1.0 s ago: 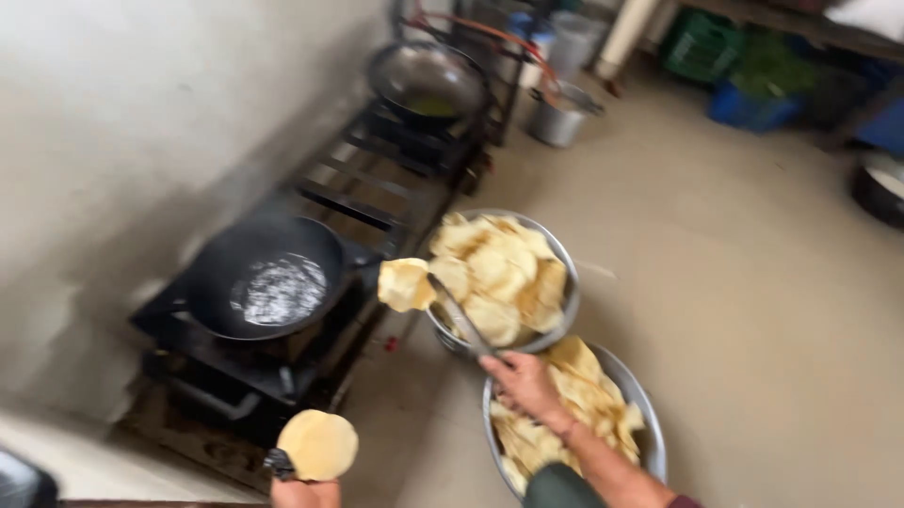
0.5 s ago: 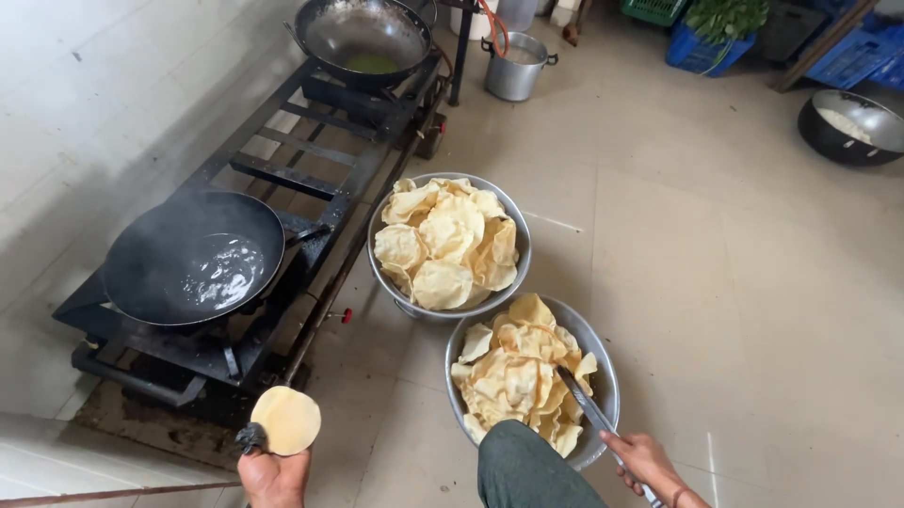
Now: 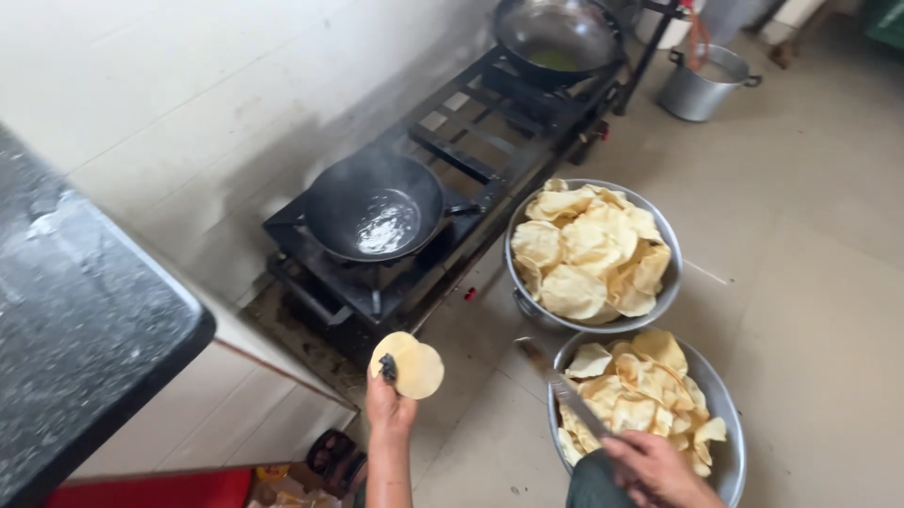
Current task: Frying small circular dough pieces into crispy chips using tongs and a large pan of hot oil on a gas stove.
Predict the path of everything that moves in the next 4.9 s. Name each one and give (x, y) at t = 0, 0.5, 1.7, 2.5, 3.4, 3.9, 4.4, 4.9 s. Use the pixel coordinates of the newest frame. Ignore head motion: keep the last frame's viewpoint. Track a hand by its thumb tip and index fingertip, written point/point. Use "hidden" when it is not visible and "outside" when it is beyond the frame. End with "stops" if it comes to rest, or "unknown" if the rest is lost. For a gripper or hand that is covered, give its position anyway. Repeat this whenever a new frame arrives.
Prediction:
metal tongs: (568, 394) (490, 409) (430, 222) (414, 174) (421, 175) (411, 220) (439, 238) (673, 393)
stack of raw dough discs: (398, 361) (380, 349) (371, 361) (376, 360) (379, 358) (388, 356) (382, 362) (388, 366)
round dough chip: (420, 371) (422, 355) (389, 210) (384, 177) (369, 151) (369, 204) (392, 207) (601, 337)
left hand: (384, 356)/(386, 343) (377, 356)/(363, 343) (360, 371)/(350, 348) (359, 366)/(357, 349) (351, 363)/(368, 346) (357, 362)/(378, 347) (355, 359)/(378, 343) (369, 358)/(384, 344)
right hand: (608, 441)/(612, 458) (524, 439)/(533, 458) (419, 217)/(440, 236) (432, 194)/(458, 185) (433, 209)/(466, 221) (429, 241)/(456, 252) (451, 259)/(471, 273) (686, 427)/(697, 455)

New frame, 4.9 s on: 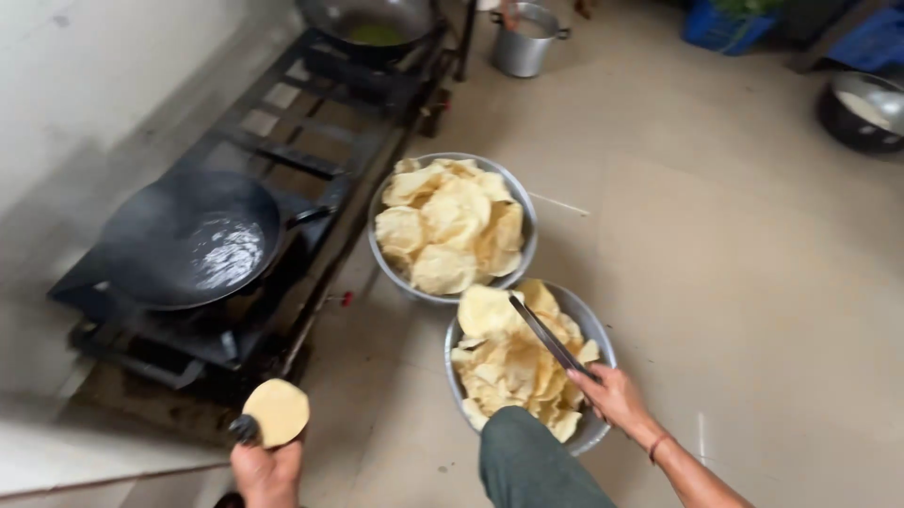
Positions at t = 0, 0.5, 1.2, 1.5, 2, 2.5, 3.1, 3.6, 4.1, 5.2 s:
metal tongs: (554, 346) (623, 422) (396, 418) (393, 428) (390, 424) (383, 428) (329, 271) (276, 239) (275, 240) (218, 148)
stack of raw dough discs: (275, 413) (286, 407) (255, 410) (251, 410) (241, 421) (238, 422) (249, 419) stops
round dough chip: (487, 310) (553, 344) (553, 344) (553, 344) (553, 344) (553, 344) hidden hidden hidden hidden
round dough chip: hidden (314, 405) (294, 409) (290, 410) (290, 413) (286, 412) (232, 220) (196, 250) (192, 247) (115, 164)
left hand: (249, 414)/(264, 392) (273, 408)/(277, 393) (273, 412)/(229, 398) (260, 412)/(226, 401) (255, 423)/(217, 419) (252, 424)/(214, 421) (250, 426)/(227, 421) (253, 427)/(216, 425) (257, 425)/(221, 421) (253, 425)/(221, 415)
right hand: (570, 372)/(584, 393) (638, 449)/(636, 439) (438, 440)/(450, 445) (432, 452)/(443, 451) (438, 455)/(432, 448) (425, 456)/(446, 444) (346, 284)/(365, 301) (273, 239)/(301, 250) (266, 239)/(292, 248) (253, 171)/(291, 159)

